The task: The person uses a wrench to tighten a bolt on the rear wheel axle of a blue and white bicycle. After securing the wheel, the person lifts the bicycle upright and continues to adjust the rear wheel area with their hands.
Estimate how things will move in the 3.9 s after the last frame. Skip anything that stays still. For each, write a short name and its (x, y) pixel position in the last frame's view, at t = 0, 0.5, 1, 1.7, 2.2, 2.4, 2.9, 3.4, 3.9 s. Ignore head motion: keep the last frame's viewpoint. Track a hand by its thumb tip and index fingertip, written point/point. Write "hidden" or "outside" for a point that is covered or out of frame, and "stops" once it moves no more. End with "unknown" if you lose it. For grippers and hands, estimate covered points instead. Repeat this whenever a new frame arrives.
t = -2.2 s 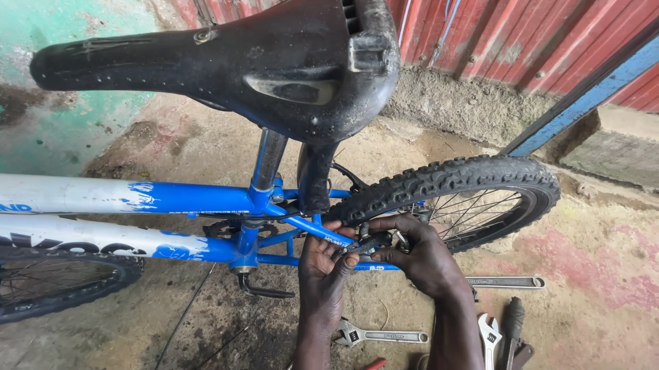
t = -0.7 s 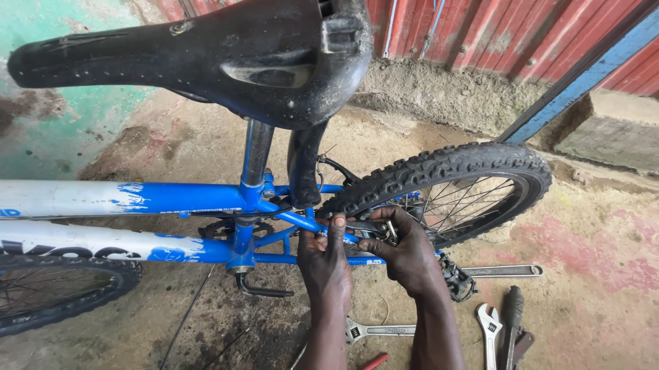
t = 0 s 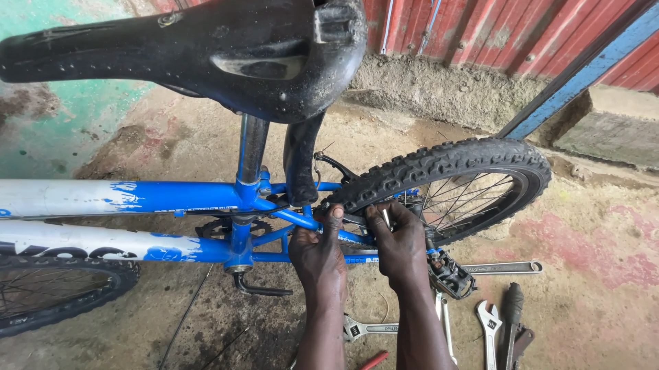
blue and white bicycle: (245, 197) (246, 196) (247, 198) (246, 196) (247, 180) (248, 183) (266, 193) (277, 186) (257, 198)
small silver nut with washers: (386, 218) (394, 218) (392, 217) (396, 219) (395, 219) (399, 220) (451, 252) (386, 310) hidden
left hand: (338, 209)/(331, 214) (339, 205)/(334, 218) (341, 206)/(336, 219) (351, 243)/(330, 219) (296, 234)/(323, 207) (297, 218)/(326, 211) (336, 209)/(356, 221) (347, 204)/(354, 208) (331, 217)/(346, 226)
right hand: (369, 211)/(366, 222) (381, 214)/(371, 217) (378, 213)/(372, 216) (379, 213)/(373, 217) (380, 209)/(373, 213) (383, 212)/(375, 213) (443, 234)/(428, 240) (374, 302)/(380, 317) (444, 171)/(452, 198)

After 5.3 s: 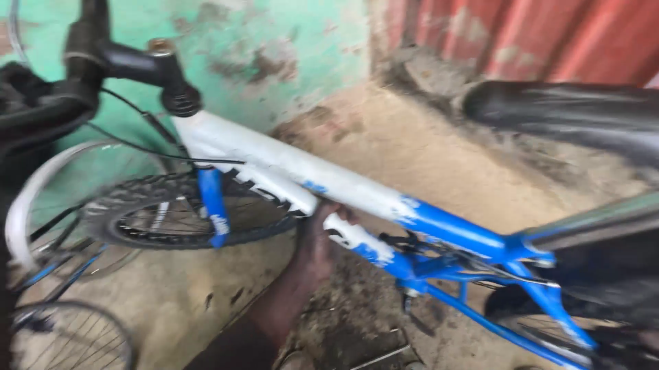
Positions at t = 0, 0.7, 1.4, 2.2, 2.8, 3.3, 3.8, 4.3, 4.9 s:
blue and white bicycle: (510, 250) (471, 236) (498, 237) (483, 228) stops
left hand: (334, 206)/(335, 207) (296, 202)/(298, 200) (327, 216)/(333, 207) (327, 207)/(332, 211) (336, 211)/(340, 213) (329, 263)/(328, 270) (517, 305)/(519, 334) (532, 298)/(538, 313) (539, 301)/(539, 307)
right hand: (458, 359)/(426, 357) (647, 304)/(576, 315) (658, 346)/(602, 302) (611, 322)/(584, 311) (627, 336)/(583, 305) (641, 354)/(641, 355) (598, 332)/(576, 350) (585, 331)/(583, 336) (594, 331)/(589, 340)

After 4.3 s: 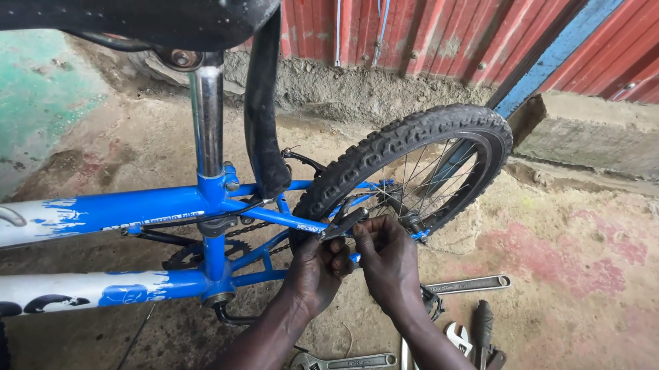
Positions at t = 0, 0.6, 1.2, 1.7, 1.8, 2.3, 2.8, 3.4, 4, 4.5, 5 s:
small silver nut with washers: hidden hidden hidden (359, 227) (362, 229) hidden hidden (364, 232) (368, 235) (399, 247) (431, 259)
left hand: (324, 229)/(333, 238) (330, 228)/(332, 233) (328, 226)/(334, 233) (329, 226)/(335, 231) (330, 226)/(335, 226) (331, 228)/(336, 231) (335, 228)/(339, 230) (334, 229)/(336, 231) (331, 217)/(337, 220) (335, 231)/(340, 232) (277, 292)/(289, 307)
right hand: (357, 232)/(359, 237) (357, 229)/(361, 238) (358, 232)/(361, 237) (356, 235)/(359, 238) (356, 239)/(364, 233) (349, 239)/(355, 229) (353, 232)/(358, 229) (359, 236)/(363, 235) (363, 241)/(365, 239) (365, 241)/(370, 243) (427, 265)/(428, 264)

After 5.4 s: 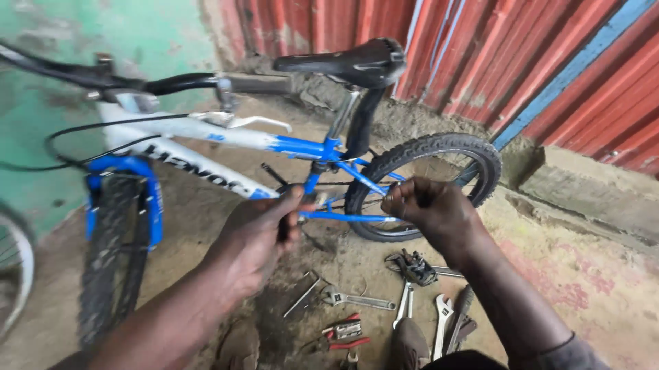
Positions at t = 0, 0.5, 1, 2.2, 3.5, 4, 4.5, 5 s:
black brake pad: (307, 203) (282, 205) (318, 192) (310, 212) hidden hidden hidden hidden
small silver nut with washers: (400, 222) (349, 204) (343, 202) (326, 218) (338, 227) (336, 244) (338, 210) (327, 211)
left hand: (299, 189)/(310, 209) (270, 197)/(288, 209) (296, 203)/(310, 213) (311, 221)/(319, 228) (315, 313)/(315, 310) (317, 289)/(320, 295) (316, 206)/(315, 211) (313, 218)/(314, 223)
right hand: (382, 208)/(389, 206) (342, 211)/(347, 207) (342, 210)/(344, 207) (324, 227)/(327, 224) (337, 237)/(342, 233) (339, 252)/(341, 252) (339, 223)/(339, 212) (327, 220)/(330, 214)

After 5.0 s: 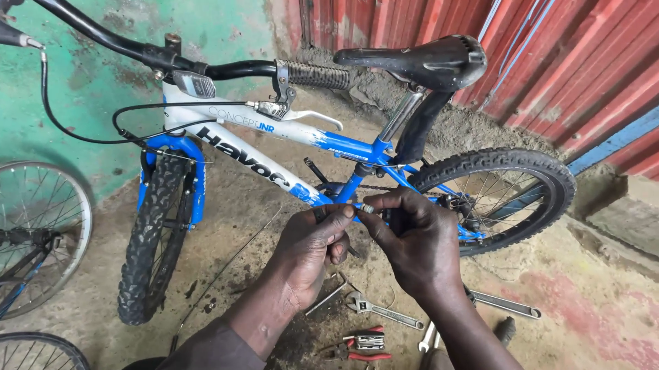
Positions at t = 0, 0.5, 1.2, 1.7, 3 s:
black brake pad: hidden hidden (328, 200) (339, 195) (359, 216)
left hand: (349, 214)/(350, 219) (345, 210)/(347, 219) (336, 212)/(347, 191) (347, 215)/(352, 181) (341, 227)/(374, 201)
right hand: (365, 219)/(369, 212) (355, 216)/(360, 210) (364, 218)/(367, 210) (376, 213)/(374, 203) (379, 215)/(377, 210)

